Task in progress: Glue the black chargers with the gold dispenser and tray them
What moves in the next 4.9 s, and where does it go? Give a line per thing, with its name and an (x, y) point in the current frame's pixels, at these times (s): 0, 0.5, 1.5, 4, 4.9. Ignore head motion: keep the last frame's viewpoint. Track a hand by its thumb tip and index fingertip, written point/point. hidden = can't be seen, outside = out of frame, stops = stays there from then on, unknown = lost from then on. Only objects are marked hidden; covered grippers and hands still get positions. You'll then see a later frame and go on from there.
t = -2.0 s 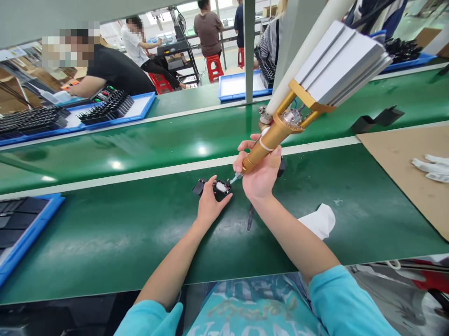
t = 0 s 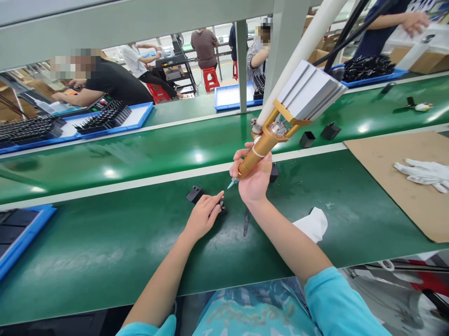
gold glue dispenser: (269, 139) (252, 149) (260, 151) (298, 121) (306, 134)
black charger: (220, 206) (213, 215) hidden hidden (197, 197)
black charger: (330, 132) (330, 132) (330, 132) (330, 132) (238, 159)
left hand: (218, 208)/(224, 193) (222, 209)/(227, 206) (209, 194)/(203, 184) unknown
right hand: (270, 152)/(247, 147) (267, 152)/(248, 149) (276, 149)/(259, 152) outside (307, 153)/(306, 136)

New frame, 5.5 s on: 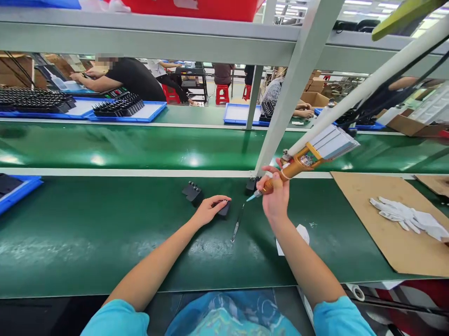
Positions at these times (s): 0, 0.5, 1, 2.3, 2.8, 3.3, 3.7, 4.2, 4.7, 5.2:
gold glue dispenser: (295, 168) (283, 160) (287, 167) (288, 171) (287, 173) (289, 178) (285, 170) (280, 166) (275, 166) (274, 165)
left hand: (226, 202)/(230, 201) (223, 206)/(227, 201) (223, 208)/(224, 199) (219, 207)/(217, 196) (222, 210)/(220, 197) (226, 213)/(222, 200) (218, 208)/(217, 198) (220, 202)/(223, 193) (220, 205)/(224, 195) (221, 204)/(224, 203)
right hand: (275, 173)/(275, 165) (252, 162)/(254, 153) (252, 162)/(256, 152) (259, 172)/(251, 165) (258, 175)/(250, 163) (254, 182)/(244, 174) (274, 172)/(253, 159) (275, 167)/(255, 158) (274, 167)/(255, 159) (275, 167)/(255, 162)

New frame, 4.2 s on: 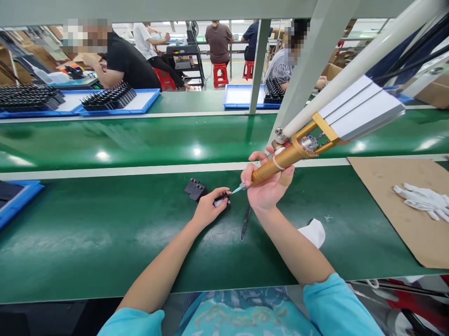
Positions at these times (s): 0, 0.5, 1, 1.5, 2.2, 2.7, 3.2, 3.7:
black charger: (221, 200) (221, 204) (222, 203) (215, 203) (213, 204) (216, 207) (213, 195) (206, 193)
left hand: (226, 199)/(229, 189) (226, 203)/(230, 192) (228, 202)/(230, 200) (215, 189)/(217, 188) (209, 189)/(217, 189) (208, 196)/(215, 191) (220, 197)/(216, 189) (212, 196)/(197, 176)

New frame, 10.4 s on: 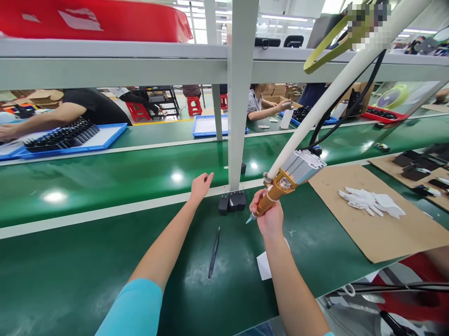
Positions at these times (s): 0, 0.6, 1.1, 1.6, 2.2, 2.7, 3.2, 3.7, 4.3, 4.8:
gold glue dispenser: (275, 192) (271, 196) (267, 199) (226, 187) (228, 186) (224, 188) (223, 191) (221, 194) (217, 203) (223, 189)
black charger: (243, 168) (219, 160) (141, 259) (104, 285) (131, 251) (137, 247) (117, 254) (111, 253) (133, 257) (126, 248)
left hand: (215, 174)/(212, 181) (223, 174)/(218, 164) (172, 259)/(178, 230) (179, 241)/(187, 233) (175, 241)/(181, 230) (183, 245)/(182, 229) (176, 246)/(174, 231) (178, 243)/(175, 226) (186, 250)/(183, 233) (179, 242)/(176, 227)
right hand: (266, 193)/(264, 198) (264, 194)/(255, 193) (254, 202)/(250, 205) (210, 192)/(207, 197) (215, 189)/(207, 192) (216, 190)/(199, 193) (211, 194)/(199, 201) (207, 197)/(193, 197) (197, 207)/(186, 212) (205, 196)/(199, 198)

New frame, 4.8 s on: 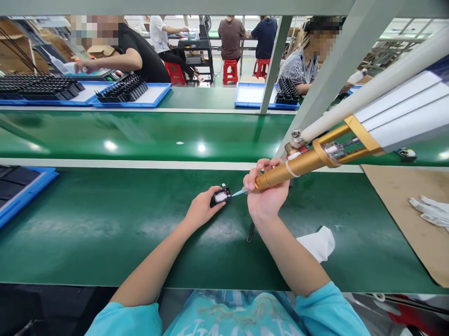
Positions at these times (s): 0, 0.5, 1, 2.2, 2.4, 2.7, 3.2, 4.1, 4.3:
gold glue dispenser: (306, 162) (305, 161) (303, 159) (299, 158) (299, 159) (300, 157) (300, 156) (278, 173) (282, 172)
black charger: (220, 196) (223, 195) (222, 199) (224, 193) (225, 196) (229, 197) (225, 197) (221, 181) (221, 181)
left hand: (224, 203)/(222, 190) (222, 195)/(227, 186) (222, 201)/(228, 192) (222, 196)/(223, 195) (223, 201)/(224, 196) (224, 202)/(227, 193) (221, 199)/(224, 186) (240, 182)/(227, 197) (242, 192)/(239, 187)
right hand: (279, 166)/(271, 167) (280, 162)/(273, 163) (280, 160)/(273, 161) (282, 159)/(274, 158) (282, 158)/(275, 157) (283, 158)/(276, 157) (285, 157)/(277, 157) (273, 170)/(256, 170) (274, 169)/(262, 168)

